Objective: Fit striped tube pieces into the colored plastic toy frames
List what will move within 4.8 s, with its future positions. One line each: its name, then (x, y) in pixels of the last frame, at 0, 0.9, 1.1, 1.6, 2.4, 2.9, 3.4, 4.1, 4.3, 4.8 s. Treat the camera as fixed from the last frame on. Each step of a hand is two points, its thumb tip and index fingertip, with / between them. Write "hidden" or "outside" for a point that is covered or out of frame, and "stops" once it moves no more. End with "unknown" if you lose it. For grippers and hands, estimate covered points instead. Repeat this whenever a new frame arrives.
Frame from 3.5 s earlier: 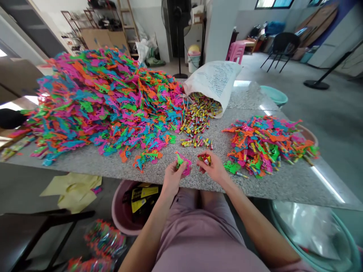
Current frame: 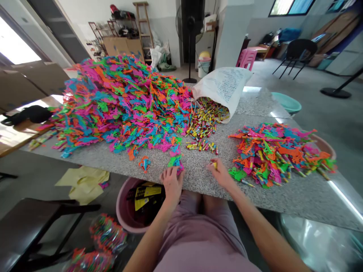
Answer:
pink and blue toy frame: (179, 169) (193, 171) (193, 170) (193, 169) (196, 168) (197, 169) (272, 145) hidden hidden hidden
green and blue toy frame: (174, 161) (174, 161) (174, 161) (174, 161) (174, 161) (174, 161) (173, 157) (185, 165) (185, 166) (212, 158)
bunch of striped tube pieces: hidden (207, 168) (211, 172) (215, 171) (214, 176) (216, 175) (270, 151) (198, 167) (198, 169) (223, 163)
left hand: (185, 172)/(180, 167) (196, 168)/(194, 164) (195, 166)/(194, 163) (196, 166)/(195, 163) (199, 165)/(197, 163) (200, 166)/(199, 164) (179, 160)/(171, 154) (188, 165)/(185, 163) (189, 165)/(186, 164) (183, 163)/(178, 156)

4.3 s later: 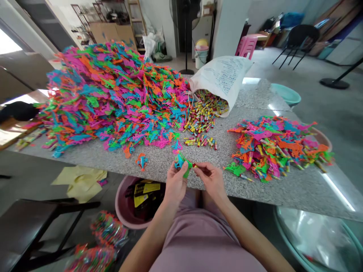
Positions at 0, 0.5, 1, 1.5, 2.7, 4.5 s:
green and blue toy frame: (183, 165) (212, 156) hidden hidden hidden hidden
orange and blue toy frame: (142, 161) (142, 161) (182, 161) (178, 165) stops
bunch of striped tube pieces: (197, 166) (223, 160) hidden hidden hidden hidden
left hand: (187, 163)/(184, 162) (181, 160)/(176, 153) (176, 169)/(183, 161) (205, 148)/(209, 146) (192, 158)/(195, 149) (208, 149)/(210, 143)
right hand: (195, 169)/(194, 166) (226, 161)/(227, 157) (215, 146)/(211, 139) (216, 149)/(210, 146) (211, 142)/(212, 139) (212, 140)/(213, 143)

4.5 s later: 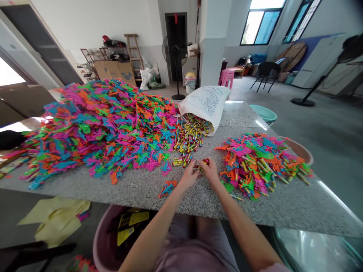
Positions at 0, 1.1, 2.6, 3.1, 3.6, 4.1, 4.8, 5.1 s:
orange and blue toy frame: (167, 189) (167, 189) (167, 189) (178, 194) (177, 198) (179, 198) hidden hidden
bunch of striped tube pieces: (203, 163) (194, 173) (199, 176) (192, 186) (198, 199) (198, 206) (202, 185) (190, 185)
left hand: (197, 170)/(199, 163) (175, 173)/(176, 168) (189, 186)/(188, 176) (183, 196)/(182, 191) (180, 194)/(181, 194) (184, 198)/(183, 199) (166, 172)/(166, 170) (168, 174)/(164, 171)
right hand: (200, 160)/(202, 163) (192, 177)/(195, 172) (192, 177)/(193, 174) (186, 190)/(187, 186) (191, 200)/(189, 195) (193, 209)/(188, 204) (196, 187)/(197, 186) (184, 187)/(185, 186)

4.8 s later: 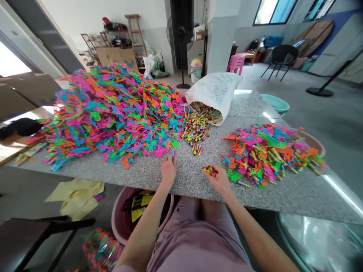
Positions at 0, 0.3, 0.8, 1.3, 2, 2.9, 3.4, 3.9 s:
pink and blue toy frame: (172, 155) (172, 159) (185, 173) (190, 174) (197, 173) (192, 176) stops
bunch of striped tube pieces: (210, 171) (199, 170) (205, 174) (208, 177) (213, 176) (221, 187) (218, 186) (211, 175)
left hand: (174, 159)/(174, 157) (176, 161)/(172, 158) (188, 169)/(184, 169) (192, 170)/(189, 171) (197, 168)/(194, 169) (201, 183)/(195, 178) (200, 182)/(193, 178) (200, 173)/(195, 174)
right hand: (205, 172)/(205, 172) (193, 171)/(194, 171) (199, 174)/(198, 173) (202, 177)/(199, 175) (207, 176)/(205, 177) (210, 189)/(206, 186) (208, 188)/(206, 186) (202, 177)/(204, 179)

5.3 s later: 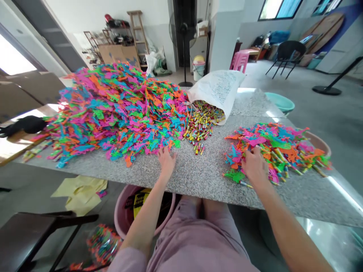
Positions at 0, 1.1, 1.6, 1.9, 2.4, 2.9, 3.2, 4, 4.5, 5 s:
pink toy frame: hidden (194, 172) (191, 178) (190, 179) (224, 154) hidden hidden hidden hidden hidden
blue and orange toy frame: hidden hidden hidden hidden hidden (188, 161) (194, 163) (196, 176) (195, 177) hidden
bunch of striped tube pieces: (250, 154) (208, 175) (215, 182) (211, 184) (239, 163) (219, 165) (207, 167) (214, 177) (215, 180) (265, 140)
left hand: (176, 153)/(171, 146) (194, 175)/(195, 164) (193, 172)/(190, 173) (193, 172)/(190, 174) (188, 155)/(181, 150) (186, 164)/(186, 163) (192, 167)/(190, 162) (200, 174)/(197, 178) (200, 176)/(197, 179) (179, 145)/(174, 143)
right hand: (241, 159)/(241, 156) (199, 175)/(198, 174) (205, 180)/(203, 178) (203, 184)/(200, 182) (232, 163)/(231, 161) unknown

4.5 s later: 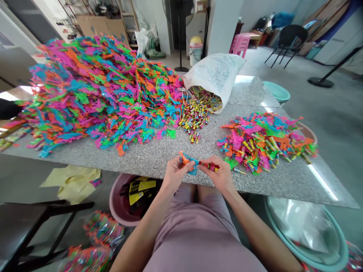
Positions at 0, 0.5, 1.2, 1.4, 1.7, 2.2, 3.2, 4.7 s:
green toy frame: (170, 134) (167, 131) (178, 154) (182, 153) (185, 154) (188, 153) hidden hidden
pink and blue toy frame: hidden hidden (165, 136) (165, 136) (165, 136) (165, 136) (182, 155) hidden
bunch of striped tube pieces: (210, 166) (261, 127) (192, 157) (200, 157) (206, 157) (205, 158) (200, 154) hidden
left hand: (195, 163)/(192, 166) (174, 133)/(168, 131) (181, 155)/(178, 154) (183, 155)/(182, 153) (188, 156)/(186, 154) (192, 157)/(189, 156) (186, 156)/(186, 154) (202, 142)/(203, 134)
right hand: (198, 166)/(199, 165) (253, 124)/(254, 125) (184, 156)/(184, 155) (190, 155)/(188, 154) (196, 155)/(194, 153) (195, 158)/(193, 156) (192, 157)/(192, 152) (242, 142)/(240, 136)

